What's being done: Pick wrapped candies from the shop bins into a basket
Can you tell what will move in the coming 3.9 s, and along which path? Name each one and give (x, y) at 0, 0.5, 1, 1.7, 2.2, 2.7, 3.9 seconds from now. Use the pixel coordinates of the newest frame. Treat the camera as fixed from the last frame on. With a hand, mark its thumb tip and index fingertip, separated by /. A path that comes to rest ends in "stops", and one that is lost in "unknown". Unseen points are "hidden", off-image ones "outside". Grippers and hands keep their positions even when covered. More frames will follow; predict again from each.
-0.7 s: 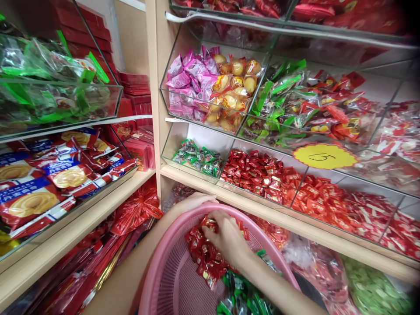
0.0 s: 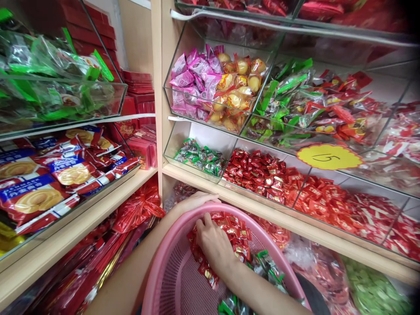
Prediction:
right hand: (206, 230)/(199, 229) (211, 228)/(211, 227) (241, 219)/(241, 215) (205, 222)/(204, 223) (201, 229)/(205, 218) (204, 223)/(210, 211) (203, 258)/(194, 234)

